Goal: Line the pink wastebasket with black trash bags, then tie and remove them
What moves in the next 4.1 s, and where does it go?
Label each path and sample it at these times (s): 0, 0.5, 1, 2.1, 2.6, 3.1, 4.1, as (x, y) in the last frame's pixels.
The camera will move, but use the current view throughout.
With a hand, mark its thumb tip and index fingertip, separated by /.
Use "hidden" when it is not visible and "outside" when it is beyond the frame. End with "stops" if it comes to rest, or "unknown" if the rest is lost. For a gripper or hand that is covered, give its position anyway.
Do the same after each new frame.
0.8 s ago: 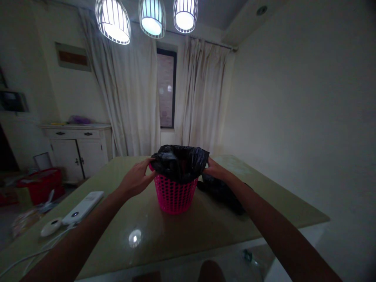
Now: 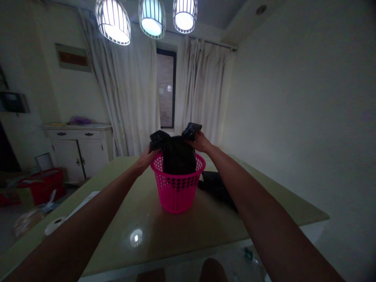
black trash bag: (177, 152) (164, 133) (106, 114) (128, 172) stops
black trash bag: (216, 187) (216, 187) hidden (227, 191) (233, 186) (235, 96) (186, 167)
left hand: (162, 145)/(161, 143) (135, 129)/(129, 118) (117, 150)/(95, 136) (135, 195)/(125, 185) (146, 189)/(142, 177) (183, 178)/(180, 183) (184, 166)/(183, 168)
right hand: (184, 141)/(188, 130) (176, 117)/(181, 102) (144, 111)/(147, 102) (228, 197)/(228, 179) (223, 186)/(220, 183) (244, 106)/(246, 97) (196, 174)/(200, 169)

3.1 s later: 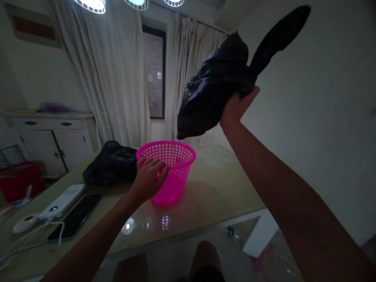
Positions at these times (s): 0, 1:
black trash bag: (223, 82) (173, 158)
left hand: (168, 168)/(165, 173) (170, 156)/(169, 158)
right hand: (232, 94)/(235, 84) (182, 164)/(187, 159)

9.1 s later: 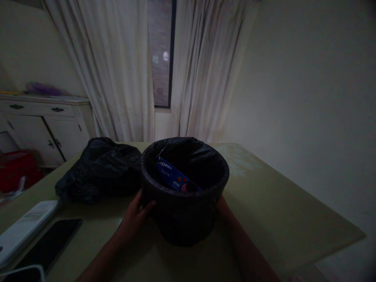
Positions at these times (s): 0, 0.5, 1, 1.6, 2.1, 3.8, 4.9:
black trash bag: (184, 192) (184, 192) (184, 192) (184, 193) (185, 191) (182, 183) (185, 182)
pink plastic wastebasket: (184, 210) (184, 210) (184, 211) (184, 211) (184, 210) (190, 260) hidden
left hand: (154, 199)/(152, 186) (155, 199)/(153, 184) (154, 199)/(153, 185) (154, 200)/(153, 185) (154, 199)/(154, 185) (151, 203)/(149, 189) (165, 219)/(168, 204)

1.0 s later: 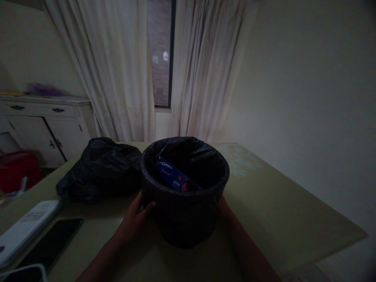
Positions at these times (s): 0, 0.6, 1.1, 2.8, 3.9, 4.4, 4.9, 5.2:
black trash bag: (184, 192) (185, 192) (185, 191) (183, 183) (185, 182) (196, 178) (213, 186) (213, 191)
pink plastic wastebasket: (184, 211) (184, 211) (184, 209) (189, 249) hidden hidden hidden hidden
left hand: (155, 199)/(154, 185) (154, 199)/(154, 185) (155, 199)/(155, 185) (151, 202)/(150, 189) (165, 218)/(168, 204) (181, 208)/(171, 222) (187, 214)/(175, 232) (186, 215)/(175, 233)

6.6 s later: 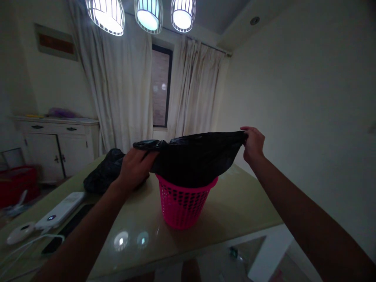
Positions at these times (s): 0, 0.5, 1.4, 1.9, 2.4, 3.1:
black trash bag: (191, 159) (186, 159) (182, 168) (188, 164) (183, 168) (185, 172)
left hand: (154, 155)/(156, 151) (142, 138)/(145, 138) (166, 134)/(167, 144) (178, 144)/(172, 143) (170, 133)/(178, 147) (177, 154)/(182, 150)
right hand: (244, 134)/(241, 130) (241, 134)/(235, 128) (185, 178)/(184, 166) (222, 148)/(211, 132) (186, 142)/(188, 147) (177, 152)/(180, 153)

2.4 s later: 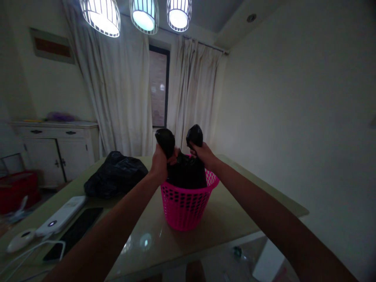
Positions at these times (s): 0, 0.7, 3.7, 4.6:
black trash bag: (115, 175) (115, 175) (124, 162) (168, 140)
black trash bag: (184, 168) (186, 172) (226, 191) (226, 190)
left hand: (169, 133)/(178, 147) (178, 154)/(183, 150) (114, 136)/(119, 140) (153, 123)/(158, 133)
right hand: (186, 141)/(188, 146) (177, 152)/(181, 153) (210, 165)/(211, 162) (215, 136)/(213, 127)

